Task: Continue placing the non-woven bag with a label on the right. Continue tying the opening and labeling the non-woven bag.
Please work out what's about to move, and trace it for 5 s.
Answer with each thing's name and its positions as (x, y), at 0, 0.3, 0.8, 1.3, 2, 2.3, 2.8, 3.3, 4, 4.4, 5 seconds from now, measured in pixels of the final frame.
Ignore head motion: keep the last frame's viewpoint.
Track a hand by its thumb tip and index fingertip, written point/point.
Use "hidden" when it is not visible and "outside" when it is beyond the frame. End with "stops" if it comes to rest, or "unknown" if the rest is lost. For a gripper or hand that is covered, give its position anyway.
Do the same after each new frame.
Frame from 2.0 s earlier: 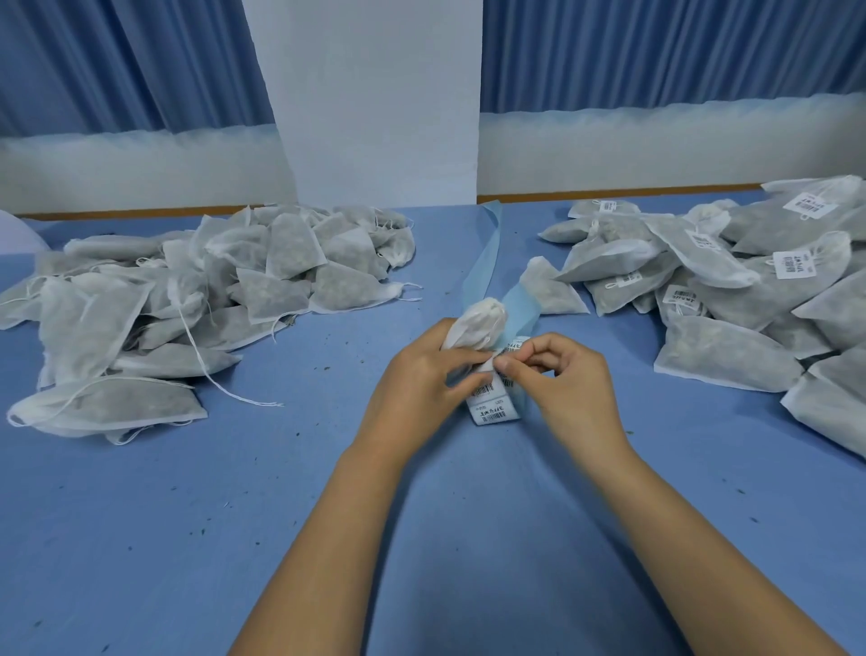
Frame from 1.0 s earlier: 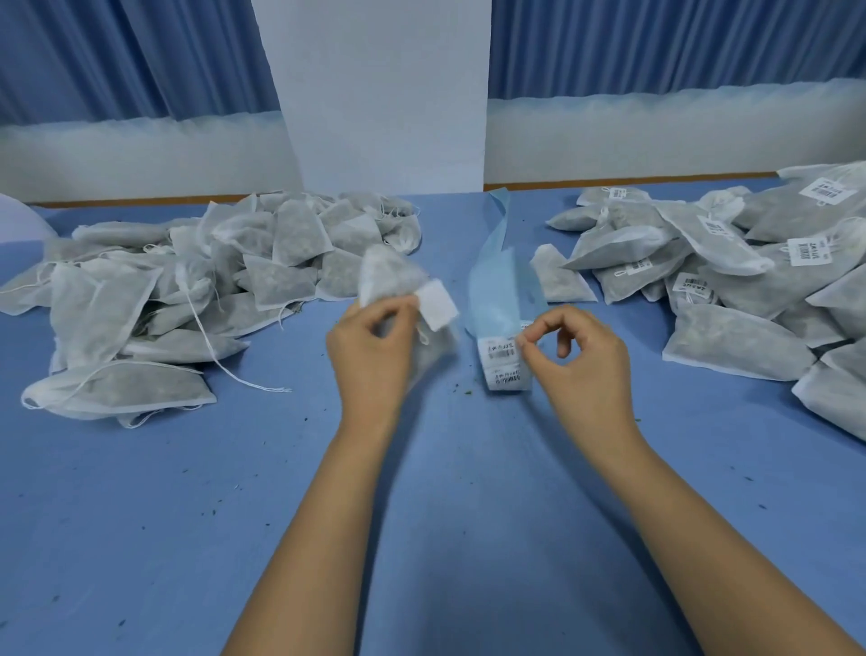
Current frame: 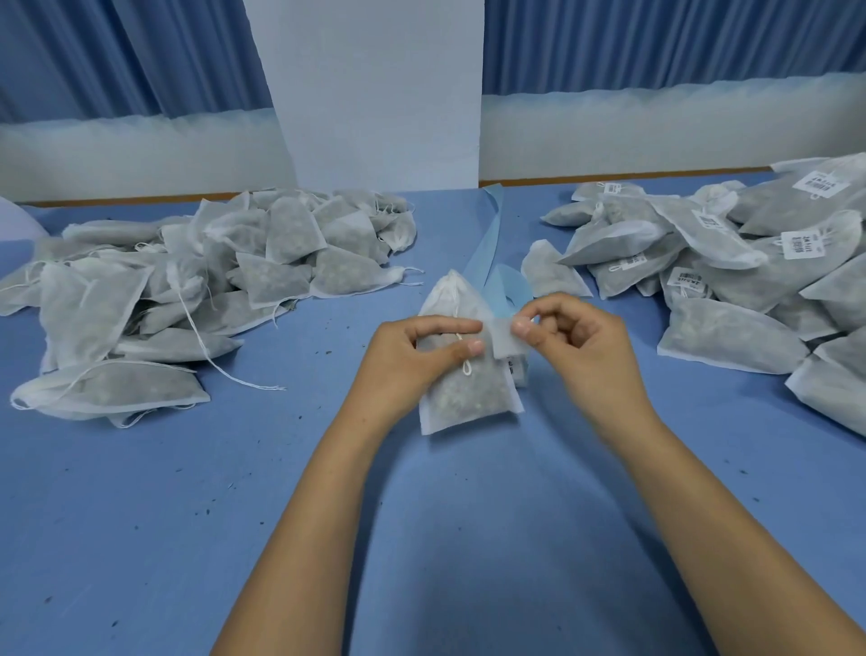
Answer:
white non-woven drawstring bag: (467, 363) (465, 358) (471, 367) (467, 364) (464, 347) (480, 338) (560, 329) (786, 208) stops
white barcode label: (505, 338) (522, 322) (466, 343) (466, 346) (464, 343) (486, 338) (572, 326) (805, 200) stops
white non-woven drawstring bag: (181, 273) (181, 273) (181, 273) (181, 273) (181, 273) (181, 273) (181, 273) (181, 273) (181, 273) (164, 282) (331, 381)
left hand: (480, 342)/(478, 324) (484, 358)/(485, 312) (493, 372)/(496, 308) (474, 341)/(484, 302) (461, 309)/(461, 309) (482, 312)/(466, 345) (582, 302)/(570, 336) (653, 269)/(612, 255) (313, 359)/(287, 334) (276, 352)/(295, 345) (440, 338)/(441, 333)
right hand: (512, 324)/(518, 329) (515, 324)/(530, 315) (481, 350)/(479, 334) (491, 356)/(473, 334) (466, 352)/(479, 339) (490, 341)/(497, 344) (582, 350)/(581, 339) (756, 246)/(755, 241) (378, 379)/(367, 382) (364, 383)/(349, 385) (448, 337)/(425, 339)

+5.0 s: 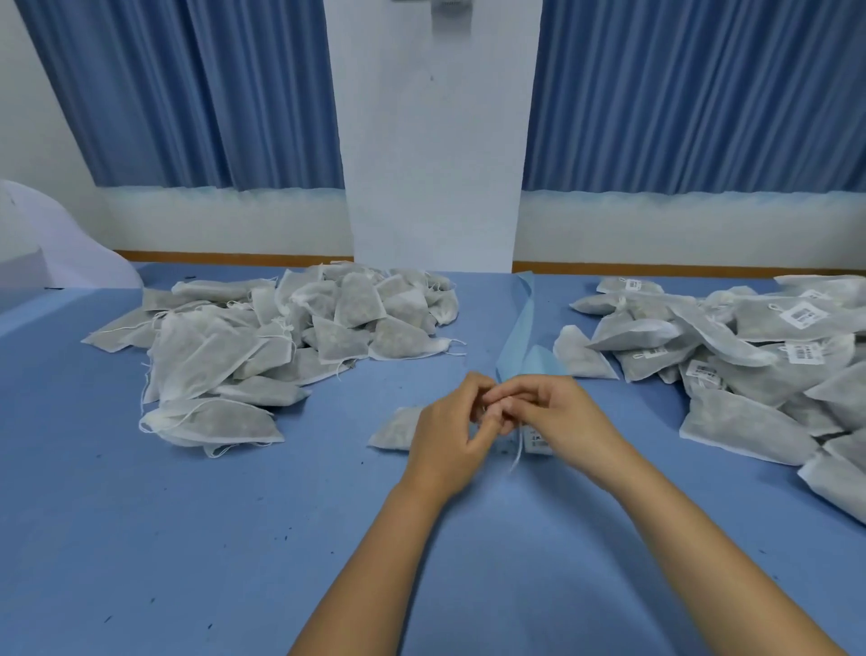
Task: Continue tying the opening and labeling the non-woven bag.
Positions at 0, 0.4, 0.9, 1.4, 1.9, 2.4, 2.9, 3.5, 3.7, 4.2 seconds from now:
white non-woven drawstring bag: (403, 431) (416, 437) (415, 449) (429, 434) (429, 436) (457, 449) (445, 439) (499, 442) (493, 423) (475, 415)
left hand: (499, 403)/(497, 400) (515, 413)/(520, 423) (512, 410)/(526, 402) (527, 424)/(532, 425) (515, 414)/(518, 419) (510, 413)/(525, 425) (519, 416)/(532, 427) (510, 466)/(508, 442) (486, 418)/(481, 423) (446, 382)/(453, 395)
right hand: (503, 403)/(484, 404) (571, 386)/(564, 389) (527, 426)/(521, 426) (542, 405)/(539, 410) (523, 412)/(527, 419) (528, 412)/(536, 412) (552, 403)/(551, 411) (613, 371)/(603, 374) (597, 375)/(592, 377) (492, 440)/(495, 445)

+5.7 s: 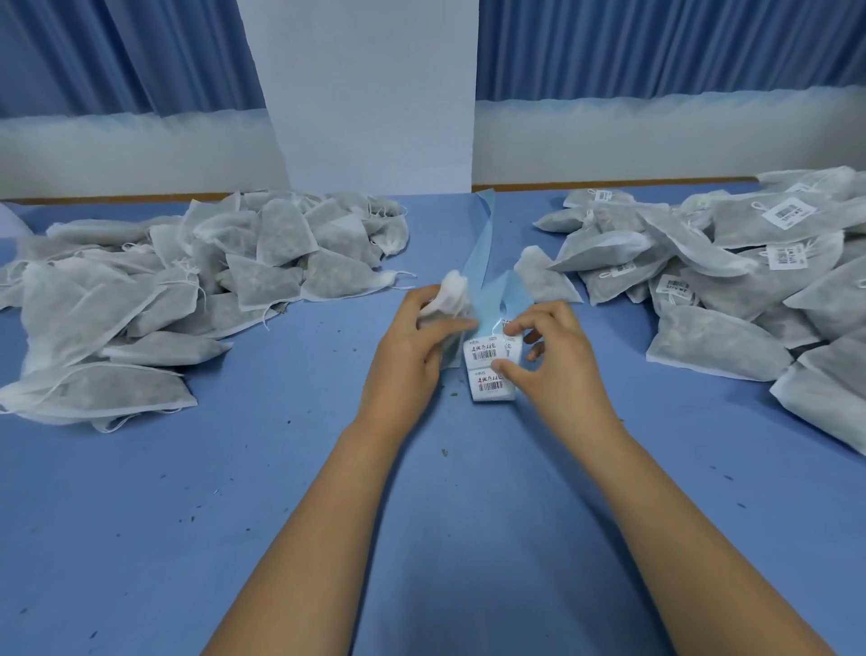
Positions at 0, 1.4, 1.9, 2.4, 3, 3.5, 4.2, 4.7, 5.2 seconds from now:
label roll with blue backing strip: (492, 367) (490, 358) (495, 356) (497, 353) (505, 352) (505, 349) (512, 345) stops
white non-woven drawstring bag: (447, 311) (462, 312) (470, 317) (465, 316) (424, 338) (430, 344) (467, 368) (480, 359) (478, 355)
white barcode label: (484, 353) (481, 342) (488, 337) (489, 335) (440, 298) (439, 303) (493, 340) (475, 341) (474, 345)
white barcode label: (489, 384) hidden hidden hidden (506, 335) (500, 341) hidden hidden hidden
left hand: (437, 337)/(475, 323) (485, 357)/(479, 329) (477, 347)/(476, 335) (476, 344)/(479, 339) (419, 302)/(426, 310) (424, 305)/(430, 312) (477, 330)/(485, 338) (489, 363)/(495, 312) (497, 374)/(496, 309)
right hand: (495, 365)/(508, 334) (494, 373)/(504, 370) (497, 354)/(506, 359) (484, 352)/(511, 352) (513, 318)/(539, 346) (504, 365)/(527, 343) (501, 331)/(500, 335) (491, 340)/(489, 332) (489, 347)/(485, 341)

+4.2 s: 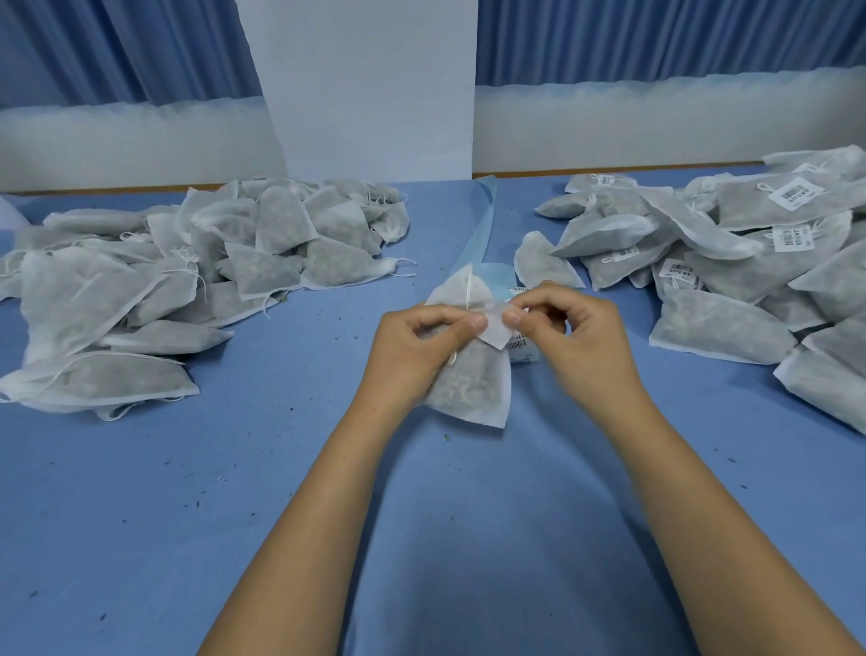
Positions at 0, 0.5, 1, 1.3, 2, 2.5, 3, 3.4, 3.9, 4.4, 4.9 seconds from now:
white non-woven drawstring bag: (470, 354) (482, 344) (481, 340) (468, 336) (541, 318) (665, 294) (818, 184) stops
white barcode label: (495, 325) (476, 326) (476, 330) (475, 331) (542, 318) (681, 282) (822, 167) stops
white non-woven drawstring bag: (103, 380) (103, 380) (103, 380) (103, 380) (103, 380) (103, 380) (103, 380) (103, 380) (65, 393) (177, 433) (412, 316)
left hand: (479, 314)/(487, 322) (492, 347)/(497, 296) (499, 358)/(498, 292) (465, 330)/(475, 283) (543, 293)/(514, 258) (678, 284)/(642, 284) (635, 320)/(662, 319) (394, 358)/(418, 352) (156, 396)/(148, 371) (268, 385)/(218, 356) (375, 276)/(373, 287)
right hand: (504, 315)/(503, 319) (493, 323)/(492, 315) (492, 331)/(487, 325) (508, 333)/(491, 310) (560, 316)/(563, 319) (730, 316)/(702, 304) (608, 353)/(603, 357) (400, 376)/(376, 382) (358, 383)/(340, 393) (338, 392)/(344, 386) (461, 357)/(455, 377)

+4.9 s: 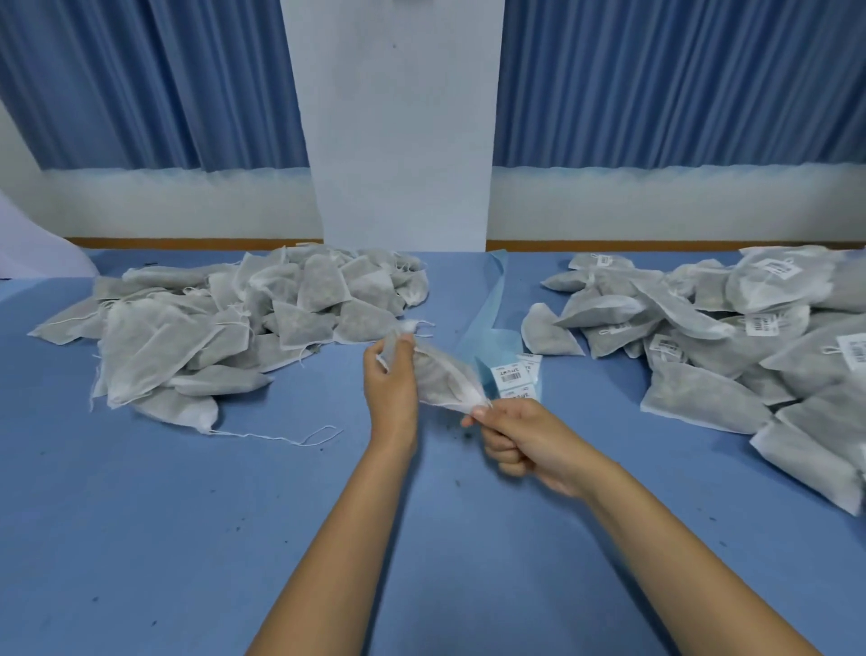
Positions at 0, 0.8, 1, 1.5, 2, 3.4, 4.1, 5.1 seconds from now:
white non-woven drawstring bag: (436, 375) (453, 386) (454, 388) (467, 405) (469, 422) (473, 430) (478, 432) (470, 386)
left hand: (404, 338)/(401, 347) (417, 342)/(425, 363) (413, 344)/(423, 362) (476, 375)/(484, 370) (500, 389)/(505, 402) (490, 383)/(495, 393) (496, 383)/(506, 398) (443, 349)/(458, 330)
right hand: (474, 411)/(469, 428) (479, 417)/(492, 414) (485, 422)/(491, 419) (500, 402)/(491, 411) (539, 371)/(535, 374) (520, 382)/(523, 390) (501, 394)/(505, 398) (511, 383)/(513, 388)

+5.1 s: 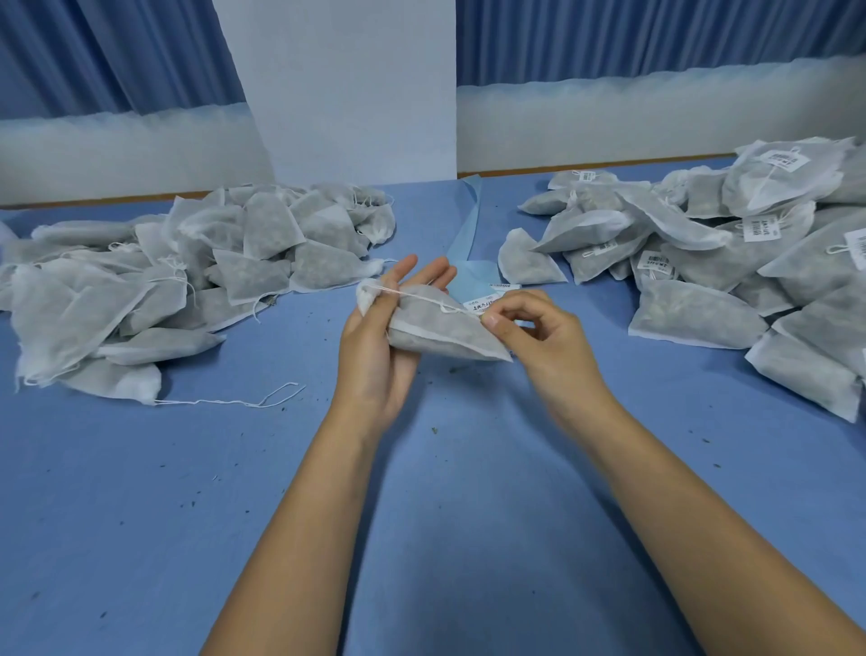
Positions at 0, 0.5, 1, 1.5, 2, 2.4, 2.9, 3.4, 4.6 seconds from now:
label roll with blue backing strip: (489, 304) (491, 317) (492, 325) (501, 331) (501, 327) (496, 325) (509, 322) stops
white non-woven drawstring bag: (433, 323) (458, 300) (384, 273) (482, 301) (476, 308) (389, 291) (462, 309) (474, 323) (690, 163)
white barcode label: (483, 304) (484, 309) (485, 313) (498, 327) (491, 335) (414, 289) (487, 326) (487, 312) (695, 145)
left hand: (402, 284)/(419, 261) (443, 298)/(420, 276) (402, 311)/(415, 301) (495, 329)/(494, 327) (485, 332)/(489, 337) (394, 290)/(406, 288) (477, 319)/(484, 308) (485, 329)/(492, 307) (602, 202)/(551, 203)
right hand: (484, 317)/(485, 322) (504, 310)/(505, 312) (495, 338)/(512, 332) (495, 335)/(491, 339) (492, 339)/(493, 335) (498, 336)/(507, 333) (491, 311)/(491, 315) (502, 312)/(503, 311) (665, 196)/(636, 199)

